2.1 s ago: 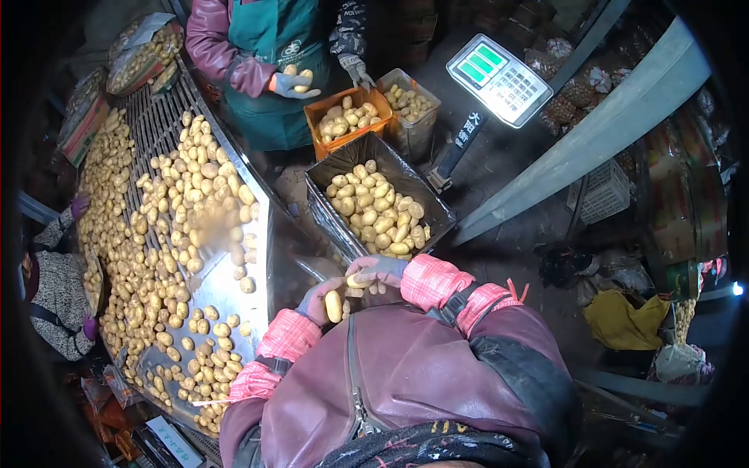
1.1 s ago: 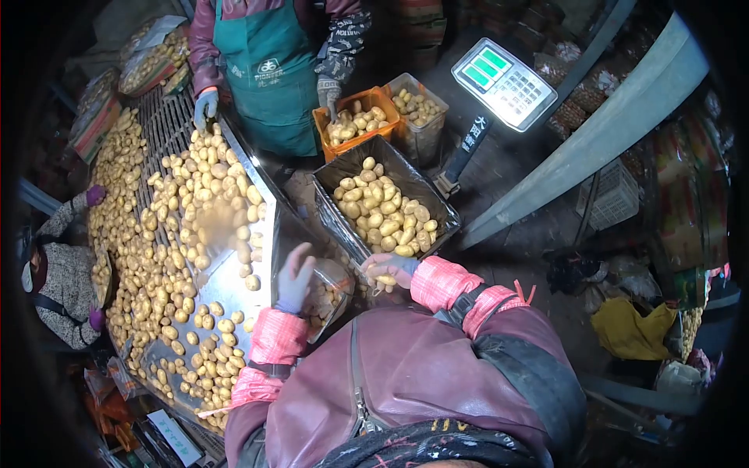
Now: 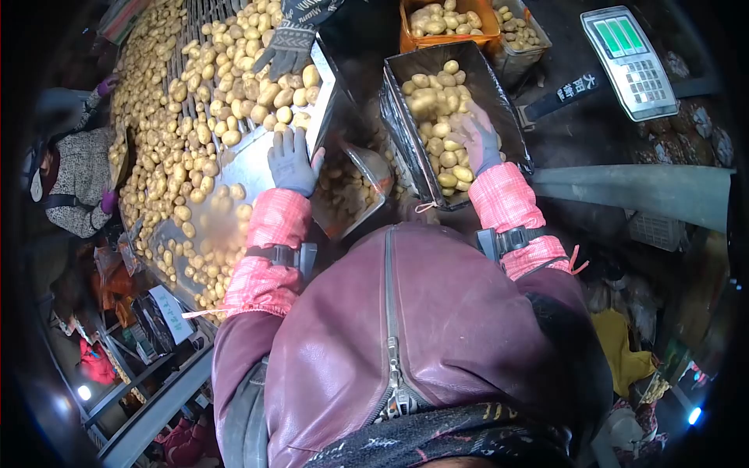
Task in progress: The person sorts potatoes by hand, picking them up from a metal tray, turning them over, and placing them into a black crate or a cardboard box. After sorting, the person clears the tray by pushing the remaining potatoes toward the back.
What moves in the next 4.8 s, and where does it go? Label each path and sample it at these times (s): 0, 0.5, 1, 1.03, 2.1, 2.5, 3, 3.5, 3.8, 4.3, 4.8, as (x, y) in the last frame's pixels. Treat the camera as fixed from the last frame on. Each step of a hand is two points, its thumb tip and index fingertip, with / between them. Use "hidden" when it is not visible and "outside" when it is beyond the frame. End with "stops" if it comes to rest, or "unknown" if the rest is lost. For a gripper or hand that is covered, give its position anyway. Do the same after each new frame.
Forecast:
left hand: (320, 151)/(299, 128) (321, 149)/(300, 127) (323, 147)/(301, 127) (322, 148)/(301, 129) (256, 288)/(233, 285) (260, 242)/(238, 226) (229, 241)/(221, 241) (244, 199)/(237, 187) (185, 165)/(177, 164) (201, 175)/(192, 167) (190, 208)/(203, 195)
right hand: (463, 119)/(462, 107) (437, 118)/(439, 108) (414, 121)/(413, 115) (416, 123)/(415, 119) (263, 198)/(253, 193) stops

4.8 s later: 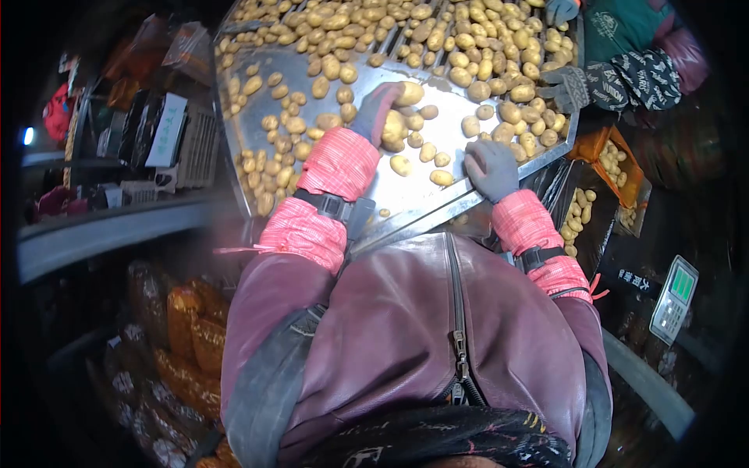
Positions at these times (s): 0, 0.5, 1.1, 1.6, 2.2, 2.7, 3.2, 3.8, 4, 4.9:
oval yellow potato: (393, 126) (458, 194) (522, 222) hidden hidden hidden hidden hidden hidden hidden
round yellow potato: (408, 94) (499, 190) (532, 242) hidden hidden hidden hidden hidden hidden hidden
slim yellow potato: hidden hidden hidden hidden (481, 137) (475, 161) (480, 161) hidden hidden hidden
large tan potato: hidden hidden hidden hidden hidden hidden hidden (378, 191) (362, 193) (365, 187)
left hand: (400, 88)/(411, 90) (458, 146)/(472, 167) (507, 210)/(507, 201) (437, 224)/(430, 202) (426, 223)/(415, 195) (388, 221)/(375, 195) (371, 191)/(359, 165) (378, 165)/(391, 166) (362, 165)/(378, 168) (362, 157)/(376, 164)
right hand: (469, 159)/(470, 150) (505, 178)/(487, 170) (534, 218)/(519, 211) (515, 204)/(511, 195) (479, 147)/(477, 136) (469, 165)/(468, 143) (466, 163)/(475, 147) (425, 119)/(423, 104) (411, 91)/(406, 78) (398, 125)/(402, 108)

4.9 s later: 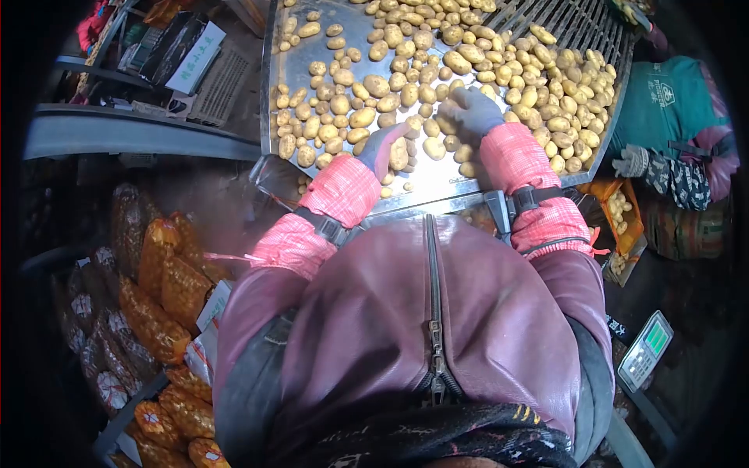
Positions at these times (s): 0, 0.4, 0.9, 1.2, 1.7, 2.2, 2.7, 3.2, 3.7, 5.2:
large tan potato: (399, 154) (401, 155) (405, 135) (410, 136) (419, 139) (428, 141) (433, 144) (454, 149) hidden hidden
long yellow potato: hidden hidden (552, 171) (525, 229) hidden hidden hidden hidden hidden hidden
oval yellow potato: hidden hidden hidden hidden (462, 64) (442, 114) (446, 116) (474, 124) (535, 203) hidden
pale oblong potato: hidden hidden hidden hidden hidden hidden hidden (538, 137) (533, 234) (555, 300)
left hand: (406, 125)/(416, 137) (408, 127)/(418, 137) (416, 109)/(425, 108) (460, 78)/(463, 57) (471, 75)/(466, 59) (431, 97)/(451, 108) (437, 98)/(458, 116) (471, 104)/(487, 127) (535, 197)/(539, 188) (523, 211)/(544, 186)
right hand: (446, 108)/(453, 94) (444, 97)/(452, 82) (564, 162)/(546, 151) (529, 217)/(520, 214) (542, 185)/(535, 188) (505, 122)/(504, 110) (547, 131)/(560, 121) (556, 135)/(533, 124) (542, 213)/(530, 201) (570, 287)/(562, 281)

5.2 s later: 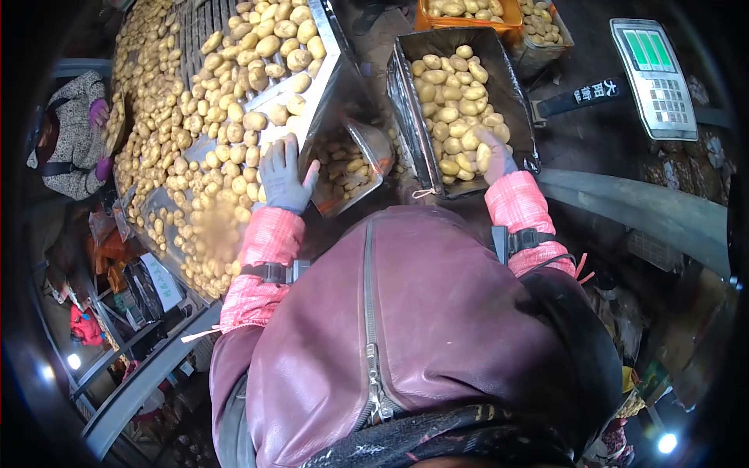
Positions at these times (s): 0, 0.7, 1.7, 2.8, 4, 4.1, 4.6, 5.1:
pale oblong potato: (483, 157) (487, 158) (491, 143) hidden hidden hidden hidden hidden
left hand: (316, 165)/(291, 135) (313, 167)/(289, 138) (312, 168)/(288, 138) (312, 167)/(287, 138) (288, 215)/(265, 195) (276, 234)/(253, 216) (266, 257)/(244, 246) (264, 259)/(244, 248)
right hand: (478, 130)/(470, 132) (484, 130)/(476, 131) (494, 118)/(490, 119) (462, 131)/(458, 131) (302, 131)/(298, 126) (279, 151)/(277, 143) (273, 124)/(265, 108) (243, 137)/(239, 122)

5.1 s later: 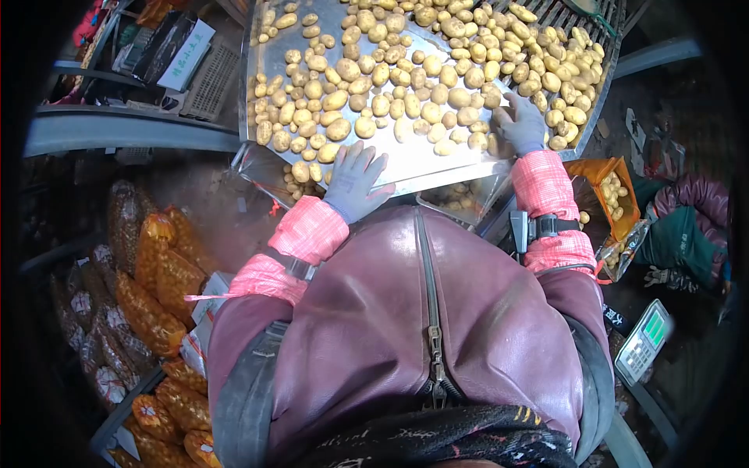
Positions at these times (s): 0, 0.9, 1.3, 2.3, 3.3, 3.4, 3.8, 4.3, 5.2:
round tan potato: hidden (529, 133) (507, 146) (500, 114) (503, 174) (511, 183) (561, 260) (562, 292) hidden
large yellow potato: hidden hidden hidden (404, 115) (508, 108) (524, 150) (577, 245) (577, 285) hidden
oval yellow potato: hidden hidden hidden (388, 140) (484, 118) (504, 153) (563, 237) hidden hidden
left hand: (389, 189)/(384, 159) (350, 79)/(346, 61) (336, 62)/(334, 56) (388, 95)/(414, 110) (512, 122)/(512, 103) (521, 159)/(536, 137) (512, 188)/(536, 172) (491, 188)/(516, 172) (488, 190)/(514, 173)
right hand: (501, 110)/(505, 96) (528, 126)/(532, 114) (504, 131)/(496, 130) (495, 111)/(502, 103) (518, 154)/(498, 125) (532, 161)/(510, 143) (583, 253)/(573, 231) (584, 284)/(577, 277) (573, 270)/(570, 264)

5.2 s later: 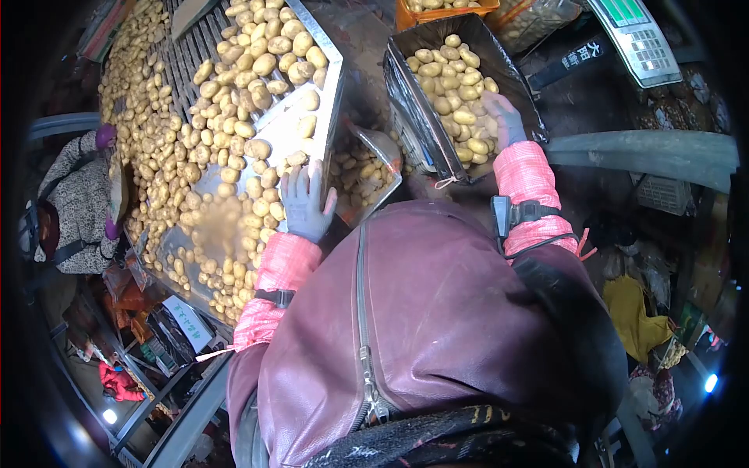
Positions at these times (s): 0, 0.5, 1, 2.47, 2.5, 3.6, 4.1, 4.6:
right hand: (485, 99)/(482, 94) (512, 109)/(499, 104) (489, 119)/(479, 122) (430, 104)/(424, 106) (418, 102)/(415, 103) (262, 74)/(257, 63) (296, 52)/(290, 43) (262, 57)/(255, 49)

